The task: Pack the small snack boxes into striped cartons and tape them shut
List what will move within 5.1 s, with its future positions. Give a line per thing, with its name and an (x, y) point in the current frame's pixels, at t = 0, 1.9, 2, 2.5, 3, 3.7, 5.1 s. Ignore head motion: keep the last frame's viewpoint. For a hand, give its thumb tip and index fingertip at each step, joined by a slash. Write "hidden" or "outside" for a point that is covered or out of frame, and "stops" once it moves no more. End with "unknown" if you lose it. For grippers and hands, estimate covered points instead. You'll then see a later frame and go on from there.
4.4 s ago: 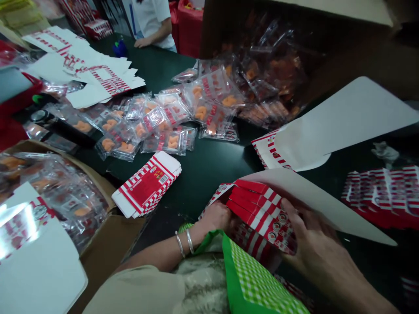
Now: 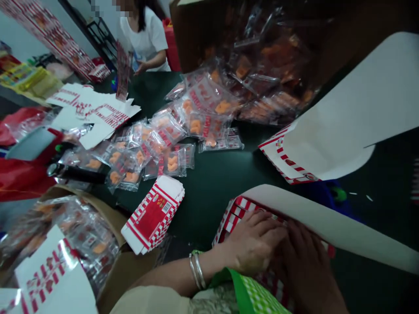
red-and-white striped carton: (268, 240) (257, 228) (258, 230) (258, 227) (263, 238) (253, 231) (255, 221)
bunch of small striped snack boxes: (262, 222) (255, 213) (255, 214) (258, 212) hidden hidden hidden
left hand: (280, 249)/(289, 233) (212, 210)/(213, 200) (211, 211)/(213, 201) (224, 197)/(219, 185) (227, 202)/(228, 199) (250, 274)/(251, 242) (239, 252)/(250, 232)
right hand: (283, 259)/(287, 234) (316, 227)/(297, 207) (312, 229)/(296, 209) (291, 224)/(285, 211) (290, 223)/(280, 210) (270, 272)/(261, 240) (267, 254)/(259, 237)

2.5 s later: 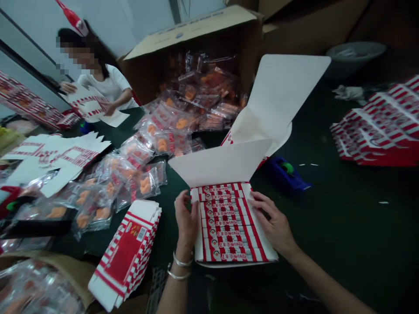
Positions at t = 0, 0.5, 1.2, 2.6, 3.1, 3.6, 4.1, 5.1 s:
red-and-white striped carton: (229, 220) (235, 229) (227, 226) (227, 216) (226, 212) (228, 221) stops
left hand: (194, 201)/(187, 191) (197, 205)/(198, 201) (235, 277)/(228, 239) (220, 256)/(224, 228) (217, 242)/(226, 231) (211, 236)/(223, 225) (209, 237)/(222, 223) (204, 239)/(219, 230)
right hand: (254, 206)/(248, 196) (253, 205)/(243, 196) (253, 265)/(235, 233) (247, 247)/(234, 231) (247, 242)/(231, 229) (253, 238)/(232, 225) (252, 238)/(236, 223) (265, 254)/(262, 254)

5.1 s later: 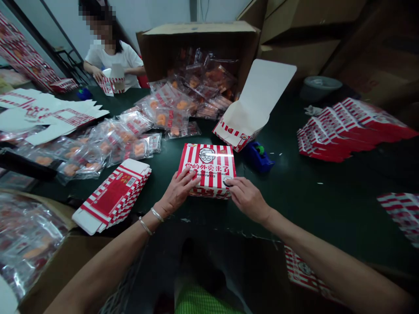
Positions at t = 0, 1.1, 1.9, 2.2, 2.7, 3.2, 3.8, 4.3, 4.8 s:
red-and-white striped carton: (208, 171) (208, 173) (204, 181) (204, 182) (209, 177) (214, 173) (217, 175) (215, 172) (212, 172)
left hand: (186, 185)/(199, 179) (181, 187)/(189, 181) (183, 176)/(183, 176) (184, 179)/(183, 176) (188, 180)/(190, 175) (201, 176)/(208, 169) (199, 175)/(206, 168) (195, 173)/(207, 167) (207, 174)/(216, 170)
right hand: (230, 191)/(229, 193) (221, 186)/(212, 178) (217, 187)/(211, 173) (193, 181)/(189, 175) (202, 179)/(192, 173) (229, 177)/(224, 168) stops

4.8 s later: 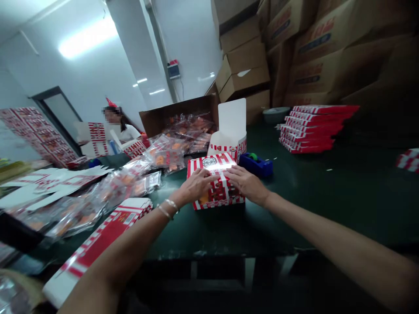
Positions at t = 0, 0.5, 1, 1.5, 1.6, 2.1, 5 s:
red-and-white striped carton: (215, 181) (212, 188) (213, 192) (210, 192) (209, 191) (217, 188) outside
left hand: (210, 183)/(218, 178) (209, 189)/(220, 181) (207, 189)/(222, 181) (206, 189)/(219, 182) (205, 189)/(220, 183) (210, 186)/(219, 181) outside
right hand: (232, 179)/(223, 175) (274, 156)/(271, 153) (265, 155)/(264, 159) (273, 162)/(272, 164) (271, 166)/(271, 169) (269, 170)/(270, 173) unknown

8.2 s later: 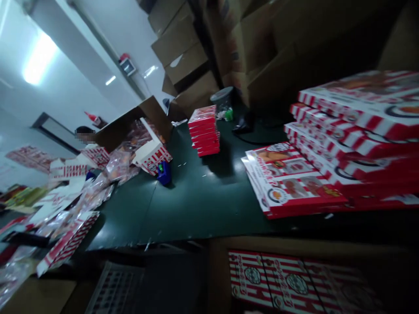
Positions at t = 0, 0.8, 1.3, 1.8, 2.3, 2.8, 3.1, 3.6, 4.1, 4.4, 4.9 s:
bunch of small striped snack boxes: (288, 181) (288, 181) (288, 181) (245, 194) (201, 202) (203, 210) (198, 201) (205, 199) (196, 195) (173, 195) (150, 197)

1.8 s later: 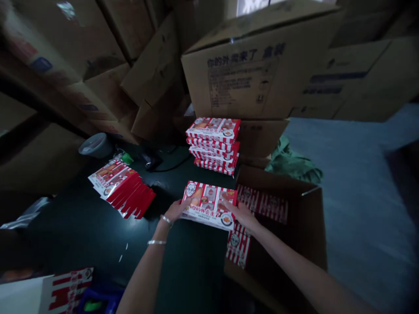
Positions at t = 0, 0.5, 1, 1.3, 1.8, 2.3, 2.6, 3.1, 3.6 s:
bunch of small striped snack boxes: (208, 206) (198, 253) (203, 255) (197, 255) (199, 242) (195, 249) (181, 287) outside outside
red-and-white striped carton: (52, 294) (52, 294) (52, 294) (52, 294) (52, 294) (52, 294) (52, 294) (52, 294) outside
left hand: (192, 198)/(191, 206) (165, 265)/(168, 243) (165, 261)/(158, 252) (163, 257)/(168, 245) (169, 254)/(166, 244) unknown
right hand: (221, 202)/(222, 202) (213, 289)/(229, 237) (226, 271)/(227, 232) (179, 266)/(179, 232) (171, 270)/(178, 228) (164, 265)/(175, 219) outside/(155, 246) outside/(122, 306) outside/(87, 303)

